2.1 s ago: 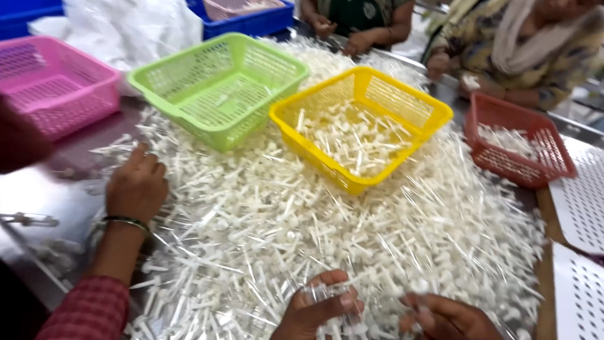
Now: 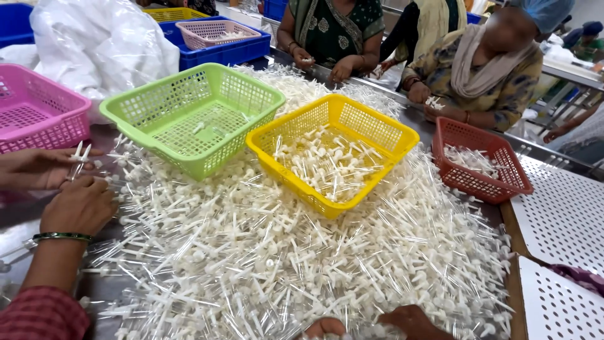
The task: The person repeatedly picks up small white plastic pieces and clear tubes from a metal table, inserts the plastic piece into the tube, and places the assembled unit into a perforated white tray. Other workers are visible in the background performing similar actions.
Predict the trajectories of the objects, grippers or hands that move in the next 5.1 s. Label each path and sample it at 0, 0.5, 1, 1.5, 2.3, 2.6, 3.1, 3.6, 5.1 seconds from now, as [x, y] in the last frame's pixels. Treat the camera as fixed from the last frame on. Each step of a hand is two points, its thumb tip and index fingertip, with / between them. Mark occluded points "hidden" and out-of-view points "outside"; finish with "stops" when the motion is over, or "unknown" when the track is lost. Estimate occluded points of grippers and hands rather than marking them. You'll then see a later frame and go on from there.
bunch of clear tubes with white tips: hidden [324, 333] outside outside outside [289, 339] outside [275, 332] [296, 331]
left hand: [102, 205]/[102, 208] [119, 211]/[123, 211] outside/[328, 339] outside outside/[316, 322] [290, 338]/[286, 297] [286, 336]/[285, 296] [276, 315]/[264, 287] [302, 315]/[294, 291]
right hand: [394, 339]/[380, 322] [407, 323]/[396, 311] [385, 339]/[375, 335] outside outside outside [333, 339]/outside outside [341, 331]/outside

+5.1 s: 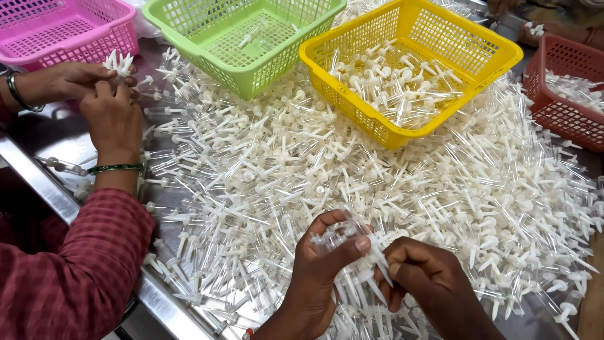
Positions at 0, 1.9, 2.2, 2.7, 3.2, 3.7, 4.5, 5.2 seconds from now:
bunch of clear tubes with white tips: hidden hidden hidden hidden hidden hidden [353, 284] [345, 300]
left hand: [361, 242]/[349, 218] outside/[376, 312] outside/[318, 277] [318, 333]/[292, 259] [318, 326]/[296, 258] [403, 330]/[398, 287] [344, 261]/[361, 253] [362, 281]/[375, 278]
right hand: [397, 263]/[389, 278] outside [550, 187]/[551, 185] [478, 181]/[491, 176] [446, 209]/[452, 185] [407, 325]/[405, 304] [419, 273]/[421, 258] [435, 281]/[429, 270]

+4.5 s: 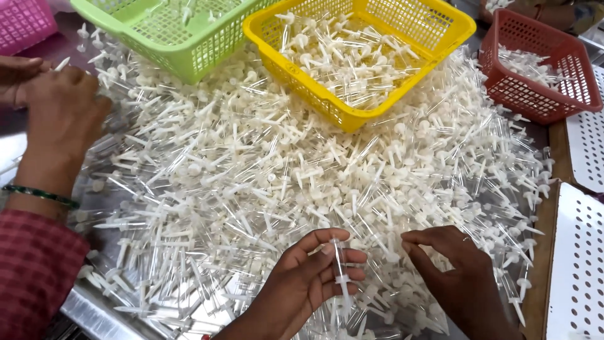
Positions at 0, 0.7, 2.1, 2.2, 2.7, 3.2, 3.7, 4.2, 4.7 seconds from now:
bunch of clear tubes with white tips: [341, 271] [333, 288] [333, 278] [343, 290] [341, 288] [347, 285] [316, 257] [261, 279] [253, 306]
clear tube with white tip: hidden hidden hidden hidden hidden hidden hidden [350, 226] [370, 246]
left hand: [330, 249]/[347, 238] [351, 267]/[363, 262] [318, 230]/[368, 238] [339, 255]/[381, 259] [363, 279]/[375, 270] [358, 268]/[368, 261] [336, 252]/[331, 241] [319, 260]/[291, 249] [327, 276]/[292, 270]
right hand: [406, 252]/[407, 237] [422, 259]/[415, 248] [409, 300]/[408, 275] [392, 311]/[398, 281] [441, 245]/[440, 227] [389, 298]/[387, 287] [409, 230]/[415, 211] [367, 242]/[366, 215] [393, 245]/[384, 228]

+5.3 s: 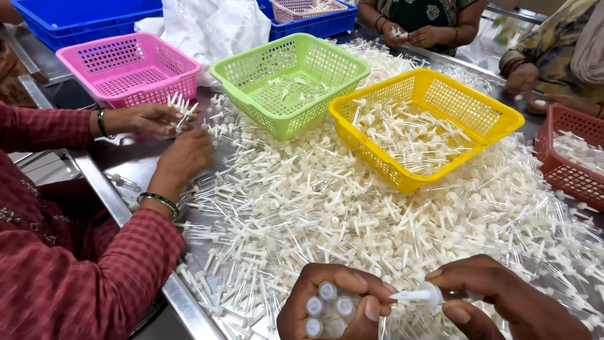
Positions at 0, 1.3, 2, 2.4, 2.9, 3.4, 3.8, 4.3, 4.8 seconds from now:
bunch of clear tubes with white tips: [329, 310] [382, 289] [384, 286] [394, 286] [394, 290] [385, 284] [366, 275] [364, 277] [386, 288]
left hand: [374, 292]/[357, 283] [395, 267]/[392, 258] [390, 263]/[389, 255] [395, 264]/[401, 257] [400, 271]/[410, 257] [394, 272]/[395, 255] [367, 248]/[371, 245] [376, 259]/[374, 254] [407, 301]/[402, 280]
right hand: [450, 312]/[440, 283] [429, 325]/[437, 312] [424, 330]/[434, 311] [421, 325]/[433, 295] [424, 324]/[424, 305] [442, 317]/[432, 292] [448, 323]/[441, 305] [427, 325]/[419, 307] [434, 317]/[441, 299]

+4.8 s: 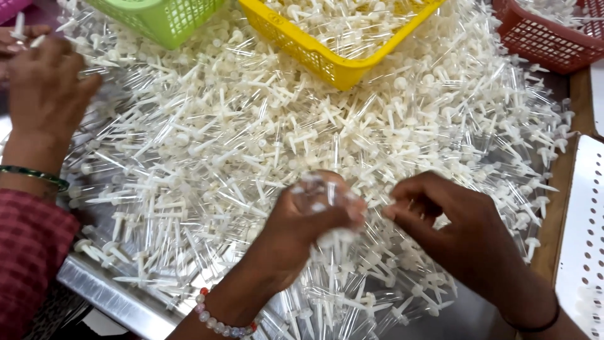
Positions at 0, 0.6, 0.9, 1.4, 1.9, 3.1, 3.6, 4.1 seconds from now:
bunch of clear tubes with white tips: [326, 203] [337, 210] [334, 218] [319, 208] [343, 219] [357, 238] [380, 260] [361, 247]
left hand: [349, 213]/[345, 189] [376, 234]/[362, 205] [364, 223]/[350, 199] [330, 192]/[332, 176] [379, 237]/[364, 202] [382, 238]/[372, 211] [406, 266]/[389, 232] [380, 240]/[370, 215]
right hand: [382, 222]/[390, 199] [389, 231]/[384, 217] [390, 220]/[382, 212] [407, 217]/[403, 203] [376, 244]/[377, 234] [417, 298]/[413, 265] [421, 298]/[418, 263] [410, 334]/[398, 316]

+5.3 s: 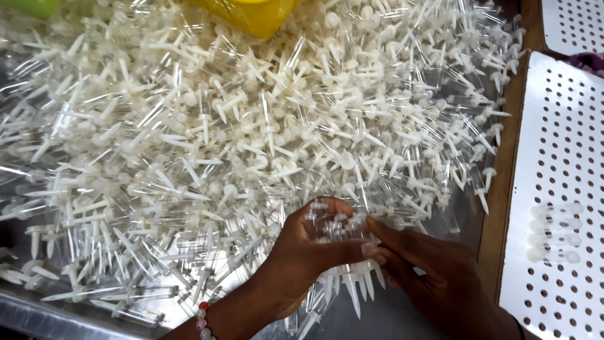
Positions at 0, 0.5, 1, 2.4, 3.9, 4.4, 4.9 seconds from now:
bunch of clear tubes with white tips: [344, 247] [294, 210] [275, 199] [264, 201] [263, 197] [256, 198] [259, 192]
small bunch of clear tubes with white caps: hidden hidden hidden [405, 273] [423, 269] [406, 264] [333, 315]
left hand: [365, 246]/[351, 213] [306, 202]/[295, 175] [283, 182]/[273, 153] [272, 183]/[264, 158] [271, 180]/[260, 156] [267, 180]/[254, 157] [264, 174]/[252, 150]
right hand: [378, 257]/[372, 219] [436, 321]/[423, 278] unknown

